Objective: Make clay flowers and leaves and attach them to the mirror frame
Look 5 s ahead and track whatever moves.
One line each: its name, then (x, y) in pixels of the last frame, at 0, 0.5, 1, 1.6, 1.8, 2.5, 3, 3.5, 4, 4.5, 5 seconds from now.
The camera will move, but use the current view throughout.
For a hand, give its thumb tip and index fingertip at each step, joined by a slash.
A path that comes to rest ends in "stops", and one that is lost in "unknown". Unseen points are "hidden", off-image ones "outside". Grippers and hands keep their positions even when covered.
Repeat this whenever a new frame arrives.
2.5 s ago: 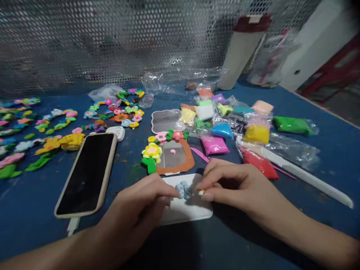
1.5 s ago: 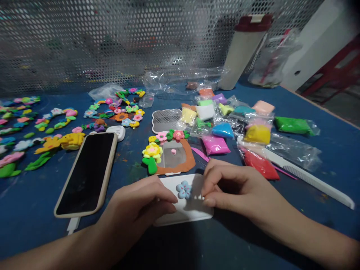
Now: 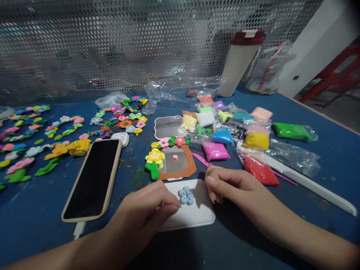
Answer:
light blue clay flower: (186, 196) (186, 196) (186, 196) (186, 196) (186, 196) (186, 196) (186, 196) (186, 196) (187, 198) (191, 204) (197, 217)
tiny yellow clay strip: hidden hidden hidden (210, 186) (205, 183) (202, 205) (201, 202) hidden hidden hidden (207, 208)
left hand: (173, 204)/(178, 216) (173, 203)/(177, 217) (173, 205)/(176, 219) (173, 205)/(176, 219) (170, 202)/(175, 214) (173, 220)/(196, 203) (176, 203)/(192, 196) (178, 197)/(185, 192) (186, 203)/(187, 187) (196, 214)/(194, 187) (194, 227)/(211, 199)
right hand: (202, 175)/(217, 203) (204, 189)/(213, 204) (206, 182)/(221, 214) (208, 173)/(212, 209) (202, 186)/(207, 204) (206, 211)/(198, 219) (204, 205)/(195, 211) (200, 189)/(201, 205) (202, 188)/(203, 206) (204, 190)/(211, 216) (205, 212)/(208, 229)

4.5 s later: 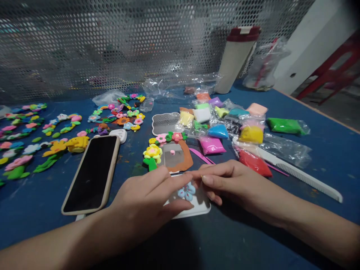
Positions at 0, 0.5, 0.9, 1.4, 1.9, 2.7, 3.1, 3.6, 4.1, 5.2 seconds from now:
light blue clay flower: (186, 192) (191, 202) (192, 205) (193, 205) (192, 207) (186, 201) (183, 198) (184, 202) (182, 204) (180, 209)
tiny yellow clay strip: hidden (201, 195) (200, 194) (200, 195) hidden hidden hidden hidden (187, 197) (183, 203)
left hand: (191, 200)/(190, 177) (189, 212)/(205, 186) (187, 219)/(207, 189) (189, 218)/(205, 192) (190, 218)/(202, 191) (190, 208)/(183, 189) (186, 206)/(182, 185) (186, 206)/(188, 191) (186, 223)/(181, 200) (193, 228)/(182, 203)
right hand: (198, 178)/(205, 202) (199, 198)/(201, 214) (197, 200)/(210, 221) (199, 202)/(204, 219) (198, 208)/(193, 217) (217, 171)/(215, 172) (222, 168)/(208, 167) (209, 167)/(209, 170) (210, 189)/(198, 194) (179, 248)/(189, 210)

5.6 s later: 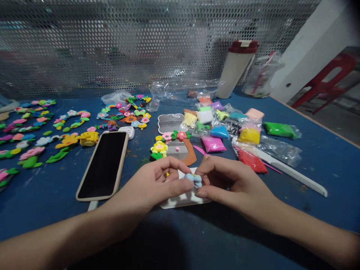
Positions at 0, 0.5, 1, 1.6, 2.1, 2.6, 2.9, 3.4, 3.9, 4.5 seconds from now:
light blue clay flower: (193, 181) (192, 182) (195, 191) (194, 191) (195, 193) (190, 186) (190, 185) (191, 186) (190, 187) (186, 186)
long thin metal wire: hidden hidden hidden hidden hidden hidden hidden (206, 208) (206, 202) (218, 207)
left hand: (199, 185)/(189, 175) (191, 179)/(185, 184) (196, 183)/(189, 189) (196, 189)/(189, 192) (196, 188)/(189, 194) (191, 181)/(183, 187) (192, 184)/(181, 187) (192, 185)/(182, 188) (191, 194)/(184, 187) (187, 195)/(181, 183)
right hand: (194, 192)/(200, 188) (205, 170)/(201, 176) (205, 181)/(200, 190) (205, 182)/(199, 191) (206, 183)/(197, 192) (212, 158)/(207, 157) (208, 171)/(202, 179) (193, 189)/(194, 192) (193, 186)/(195, 194) (201, 187)/(201, 199)

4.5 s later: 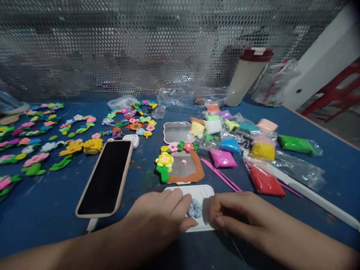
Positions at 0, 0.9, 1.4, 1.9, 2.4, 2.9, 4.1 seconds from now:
long thin metal wire: (232, 240) (254, 257) stops
small yellow clay lump: hidden hidden (200, 205) (204, 210) (207, 216) hidden hidden
left hand: (195, 220)/(189, 204) (190, 192)/(183, 202) (204, 206)/(200, 205) (209, 215)/(204, 218) (208, 216)/(204, 216) (202, 203)/(199, 211) (202, 206)/(198, 207)
right hand: (213, 216)/(213, 230) (223, 188)/(218, 187) (212, 218)/(210, 214) (217, 217)/(210, 223) (218, 218)/(214, 226) (210, 218)/(218, 216) (222, 186)/(232, 198)

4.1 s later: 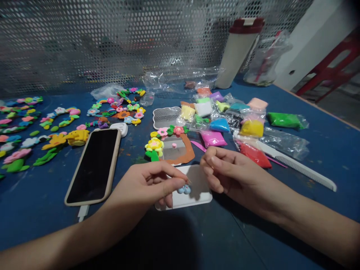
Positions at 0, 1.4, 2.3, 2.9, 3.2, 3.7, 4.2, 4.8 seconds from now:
light blue clay flower: (184, 187) (184, 187) (184, 187) (184, 187) (184, 187) (184, 187) (183, 184) (194, 177)
tiny yellow clay strip: hidden hidden hidden (215, 159) (238, 159) (244, 170) (235, 169) hidden
left hand: (186, 181)/(184, 183) (182, 174)/(185, 173) (198, 184)/(195, 180) (170, 174)/(185, 175) (169, 176)/(184, 176) (186, 196)/(187, 174) (182, 193)/(184, 177) (197, 185)/(191, 162)
right hand: (205, 159)/(214, 169) (202, 174)/(201, 164) (201, 183)/(195, 182) (211, 155)/(205, 153) (237, 156)/(216, 145) (238, 168)/(215, 162) (235, 168)/(212, 160) (205, 178)/(191, 179)

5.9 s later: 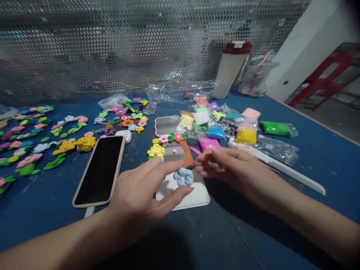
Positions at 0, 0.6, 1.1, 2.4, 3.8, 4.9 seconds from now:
light blue clay flower: (183, 177) (181, 184) stops
long thin metal wire: (231, 221) (221, 197) hidden (224, 138) (242, 136) (236, 149)
tiny yellow clay strip: (192, 177) (190, 181) (188, 183) hidden hidden hidden
left hand: (187, 183)/(182, 164) (181, 190)/(180, 177) (183, 187)/(181, 173) (181, 188)/(181, 177) stops
right hand: (210, 149)/(198, 161) (221, 199)/(212, 202) (224, 166)/(216, 172) (195, 176)/(195, 182) (200, 163)/(198, 168) (197, 170)/(193, 174)

